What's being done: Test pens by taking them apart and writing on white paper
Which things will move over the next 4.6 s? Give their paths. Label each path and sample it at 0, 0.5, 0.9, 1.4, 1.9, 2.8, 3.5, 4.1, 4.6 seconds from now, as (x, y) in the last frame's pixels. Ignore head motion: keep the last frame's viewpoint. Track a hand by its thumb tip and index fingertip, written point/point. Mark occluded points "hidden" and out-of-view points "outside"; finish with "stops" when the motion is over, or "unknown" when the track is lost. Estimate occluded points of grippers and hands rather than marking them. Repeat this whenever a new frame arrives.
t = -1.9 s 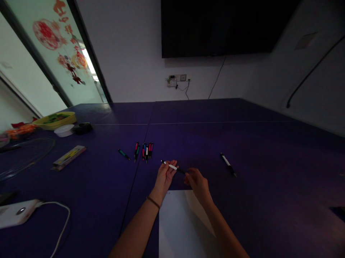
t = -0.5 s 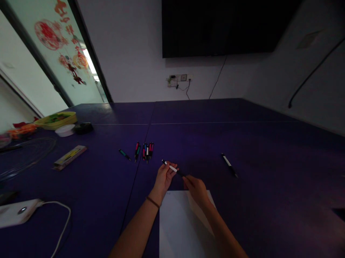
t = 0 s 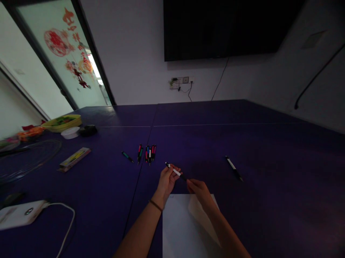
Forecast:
black and white pen: (178, 173) (188, 169) (209, 183) (217, 198) (217, 197) (215, 200) (216, 199) (216, 199) (215, 194)
left hand: (172, 166)/(173, 167) (193, 172)/(194, 177) (202, 210)/(198, 201) outside/(213, 247) outside/(214, 253) outside/(213, 257) outside/(214, 256) outside/(213, 257) outside/(212, 255)
right hand: (186, 180)/(190, 191) (197, 177)/(192, 168) (219, 174)/(216, 175) (231, 182)/(229, 196) (235, 183)/(229, 196) (229, 184)/(228, 198) (231, 183)/(227, 197) (228, 183)/(227, 196) (230, 181)/(223, 187)

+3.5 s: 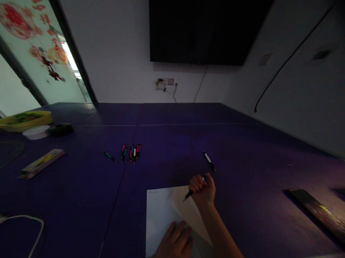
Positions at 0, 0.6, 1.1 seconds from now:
right hand: (206, 173)/(203, 186) (205, 173)/(203, 185) (206, 171)/(200, 178)

